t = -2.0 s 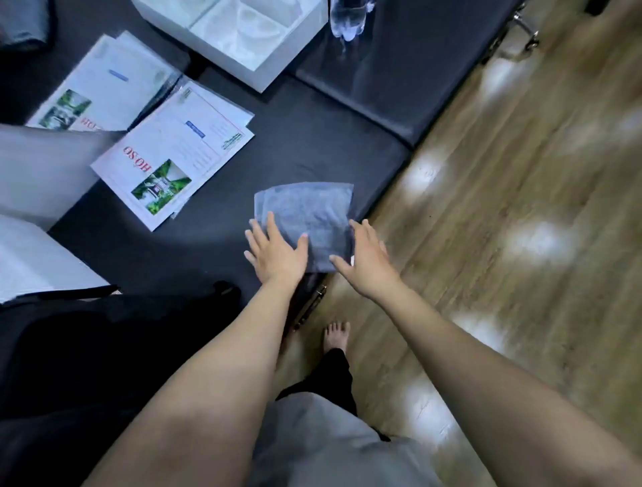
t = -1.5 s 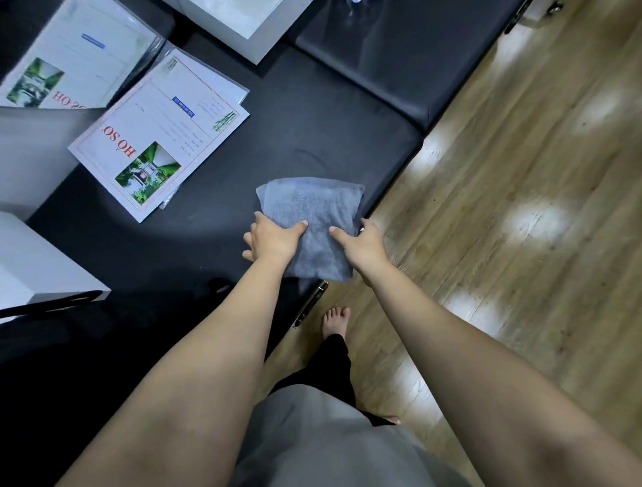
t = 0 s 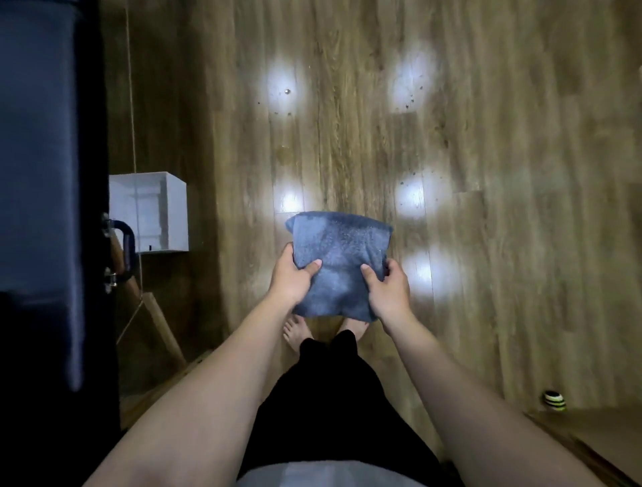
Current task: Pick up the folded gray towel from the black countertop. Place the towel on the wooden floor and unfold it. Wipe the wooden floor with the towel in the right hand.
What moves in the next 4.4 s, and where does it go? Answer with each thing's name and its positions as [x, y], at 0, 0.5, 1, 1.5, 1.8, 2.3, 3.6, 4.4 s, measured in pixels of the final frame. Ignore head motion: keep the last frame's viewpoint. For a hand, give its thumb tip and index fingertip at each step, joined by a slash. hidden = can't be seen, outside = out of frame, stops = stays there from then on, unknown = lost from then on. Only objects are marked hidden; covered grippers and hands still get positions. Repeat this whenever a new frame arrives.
blue-gray towel: [338, 264] [344, 263] [347, 244] [347, 243] [346, 245] [347, 234] [342, 251] [331, 190]
left hand: [317, 261]/[308, 251] [333, 259]/[328, 252] [339, 242]/[329, 233] [330, 235]/[321, 223] [307, 216]/[299, 201] [307, 217]/[299, 201] [298, 199]/[291, 192] [285, 188]/[274, 182]
right hand: [363, 265]/[372, 263] [361, 264]/[367, 265] [360, 246]/[368, 246] [335, 238]/[352, 225] [322, 243]/[343, 226] [328, 227]/[346, 213] [325, 256]/[344, 236] [315, 191]/[326, 173]

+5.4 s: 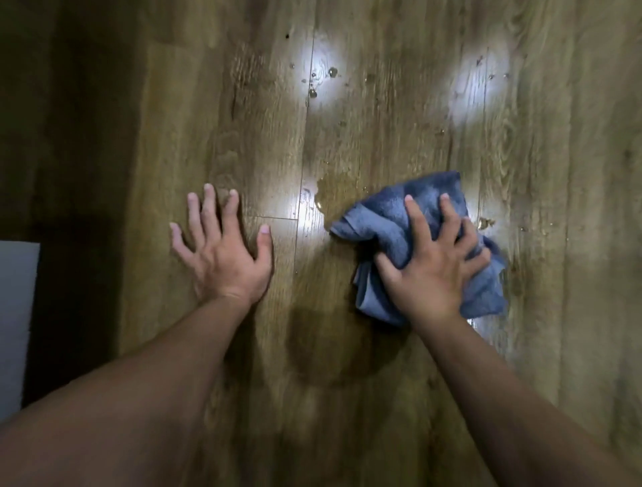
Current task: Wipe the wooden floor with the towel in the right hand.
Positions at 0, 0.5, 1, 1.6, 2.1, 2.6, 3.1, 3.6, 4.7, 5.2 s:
blue-gray towel: [423, 251] [425, 210] [392, 363] [387, 193] [349, 276] [425, 203] [322, 271] [462, 196] [393, 171] [433, 258]
left hand: [260, 227]/[227, 195] [261, 230]/[229, 197] [270, 231]/[225, 181] [256, 226]/[221, 174] [249, 219]/[224, 175] [249, 218]/[224, 173] [245, 216]/[226, 174] stops
right hand: [376, 253]/[412, 200] [377, 218]/[410, 166] [343, 369]/[378, 316] [345, 179]/[387, 144] [299, 295]/[330, 240] [380, 194]/[420, 158] [287, 300]/[291, 256] [418, 190]/[444, 163] [333, 179]/[349, 143] [390, 274]/[399, 230]

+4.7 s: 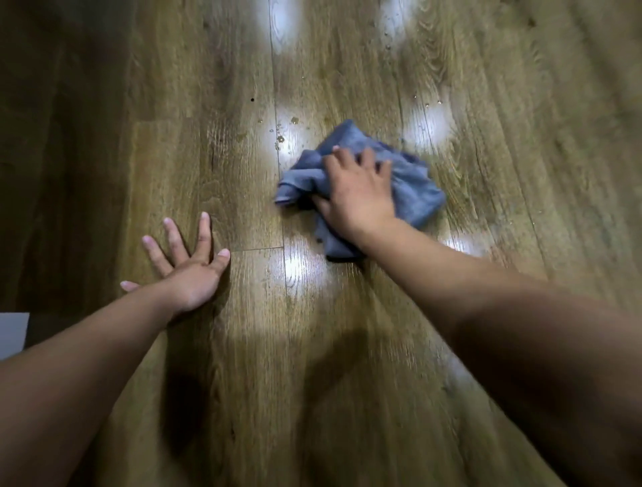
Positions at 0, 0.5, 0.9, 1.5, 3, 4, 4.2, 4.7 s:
blue-gray towel: [361, 189] [415, 259] [347, 205] [434, 213] [297, 211] [327, 125] [282, 138] [335, 201]
left hand: [230, 250]/[211, 216] [229, 249]/[210, 215] [232, 248]/[213, 215] [231, 250]/[211, 215] [227, 252]/[207, 212] [195, 197]/[178, 174] [189, 198]/[177, 173] [185, 203]/[178, 176]
right hand: [309, 204]/[318, 172] [379, 283]/[379, 240] [303, 219]/[311, 179] [399, 240]/[394, 198] [255, 234]/[258, 194] [278, 129]/[290, 100] [242, 162]/[244, 129] [302, 232]/[302, 194]

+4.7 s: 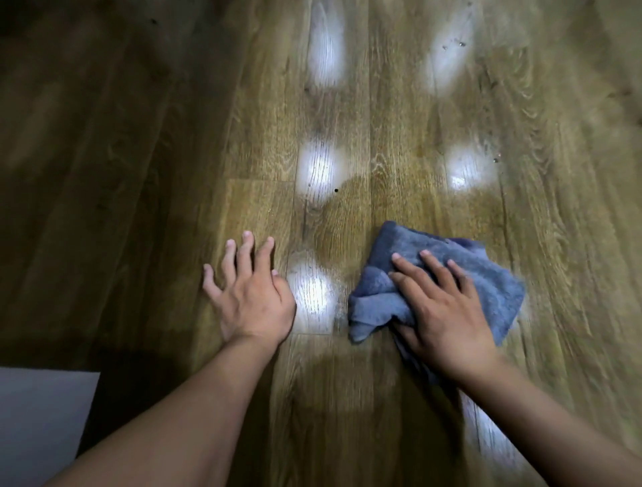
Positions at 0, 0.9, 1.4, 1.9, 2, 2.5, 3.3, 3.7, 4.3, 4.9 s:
blue-gray towel: [436, 296] [305, 218] [495, 210] [356, 367] [363, 355] [405, 204] [370, 309] [358, 240] [352, 211] outside
left hand: [274, 274]/[266, 241] [271, 282]/[258, 268] [273, 277]/[264, 259] [263, 267]/[264, 258] [260, 270]/[263, 257] [262, 267]/[262, 254] [261, 267]/[261, 250] [256, 253]/[253, 230] [304, 259]/[297, 247] [446, 277]/[433, 246]
right hand: [395, 323]/[396, 279] [276, 234]/[277, 203] [450, 207]/[475, 184] [332, 401]/[316, 369] [339, 390]/[322, 352] [359, 224]/[367, 188] [325, 342]/[329, 286] [309, 251]/[327, 210] [315, 232]/[330, 201] [588, 252]/[614, 235]

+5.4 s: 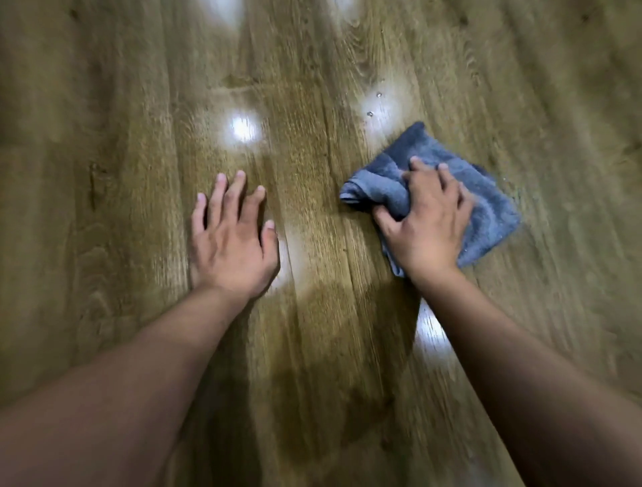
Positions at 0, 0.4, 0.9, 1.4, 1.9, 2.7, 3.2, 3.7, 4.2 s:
blue-gray towel: [431, 199] [359, 352] [309, 247] [284, 189] [307, 352] [311, 172] [457, 315] [480, 167] [458, 327]
left hand: [268, 219]/[254, 187] [251, 218]/[218, 173] [202, 230]/[172, 187] [204, 231]/[172, 186] [201, 231]/[169, 187] [201, 227]/[167, 182] [321, 235]/[315, 198] [321, 241]/[310, 202] [322, 240]/[310, 203]
right hand: [377, 210]/[399, 183] [303, 393]/[323, 336] [245, 265]/[269, 216] [234, 214]/[251, 172] [253, 394]/[269, 333] [264, 193]/[277, 153] [406, 332]/[424, 287] [430, 157]/[460, 136] [409, 351]/[425, 295]

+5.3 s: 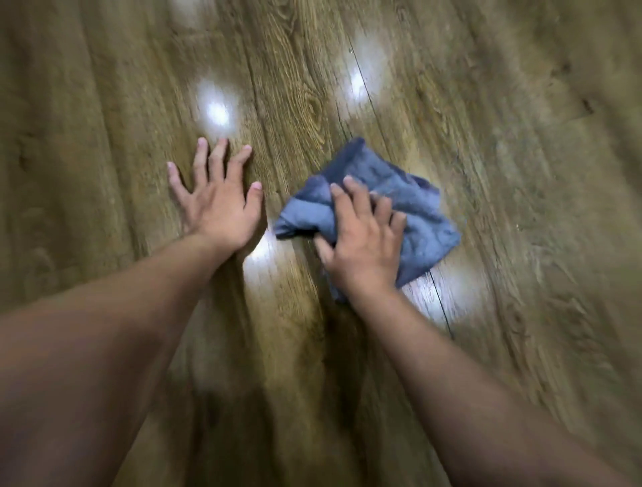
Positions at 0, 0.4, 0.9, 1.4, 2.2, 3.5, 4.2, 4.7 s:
blue-gray towel: [369, 216] [334, 362] [526, 262] [412, 369] outside [555, 216] [635, 111] [528, 213]
left hand: [255, 182]/[243, 148] [301, 260]/[287, 219] [312, 281]/[290, 219] [349, 261]/[338, 215] [463, 137]/[444, 109] [459, 134]/[444, 109] [455, 137]/[441, 109] [453, 137]/[441, 107]
right hand: [316, 250]/[334, 200] [298, 398]/[311, 337] [483, 255]/[516, 232] [376, 396]/[395, 336] [617, 158]/outside [504, 205]/[541, 180] [600, 90]/[630, 84] [480, 220]/[506, 183]

